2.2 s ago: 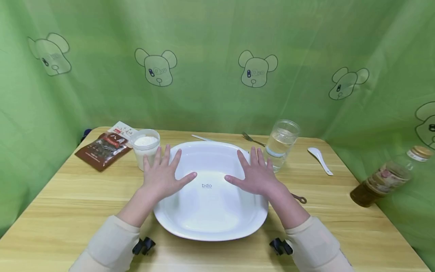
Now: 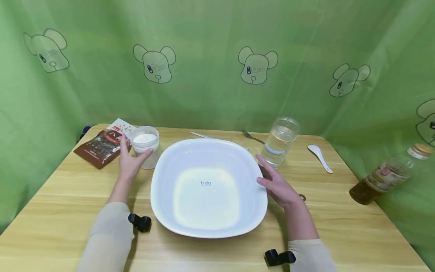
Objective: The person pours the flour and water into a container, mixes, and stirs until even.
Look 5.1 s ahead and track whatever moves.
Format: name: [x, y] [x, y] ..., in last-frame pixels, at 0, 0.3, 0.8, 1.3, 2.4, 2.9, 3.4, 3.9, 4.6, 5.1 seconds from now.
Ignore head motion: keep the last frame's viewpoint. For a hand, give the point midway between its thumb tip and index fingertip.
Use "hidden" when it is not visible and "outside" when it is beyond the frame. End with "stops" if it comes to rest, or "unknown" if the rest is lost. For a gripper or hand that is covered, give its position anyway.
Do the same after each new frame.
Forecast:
clear plastic flour jar: [146, 147] [145, 147] [145, 147] [142, 143] [145, 137] [149, 140] [155, 143] [162, 145] [173, 152] [177, 154]
left hand: [149, 141] [156, 142] [157, 143] [155, 140] [158, 134] [162, 137] [171, 141] [177, 143] [191, 149] [195, 151]

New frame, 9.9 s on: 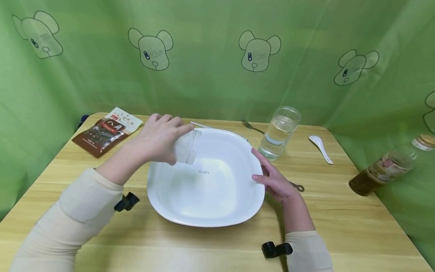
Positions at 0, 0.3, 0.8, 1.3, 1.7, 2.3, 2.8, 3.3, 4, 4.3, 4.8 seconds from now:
clear plastic flour jar: [176, 144] [177, 143] [176, 143] [174, 137] [172, 129] [164, 116] [146, 114] [129, 117] [132, 126] [134, 131] [138, 135]
left hand: [195, 144] [196, 144] [196, 144] [191, 134] [187, 124] [174, 110] [157, 107] [140, 111] [142, 121] [144, 125] [149, 129]

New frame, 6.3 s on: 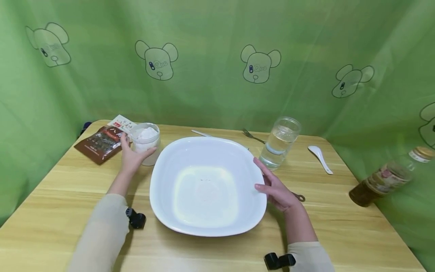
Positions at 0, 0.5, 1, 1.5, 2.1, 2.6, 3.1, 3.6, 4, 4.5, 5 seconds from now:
tall clear glass water jar: [280, 142] [280, 142] [280, 142] [279, 143] [280, 144] [281, 144] [284, 142] [287, 139] [289, 151] [287, 173] [288, 184]
left hand: [150, 139] [148, 148] [171, 167] [172, 170] stops
right hand: [265, 170] [276, 161] [299, 144] [293, 139] [292, 138] [292, 138] [293, 134] [296, 131] [297, 143] [294, 162] [293, 173]

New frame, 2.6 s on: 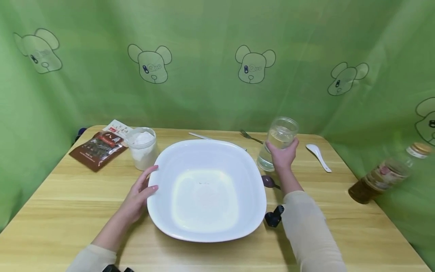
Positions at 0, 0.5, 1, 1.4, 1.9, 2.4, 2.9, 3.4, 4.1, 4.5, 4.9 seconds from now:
tall clear glass water jar: [278, 144] [281, 142] [284, 139] [286, 152] [285, 174] [286, 186] [286, 185] [283, 183] [280, 180] stops
right hand: [289, 138] [291, 133] [293, 131] [294, 143] [292, 163] [291, 174] [287, 173] [283, 170] [280, 168] stops

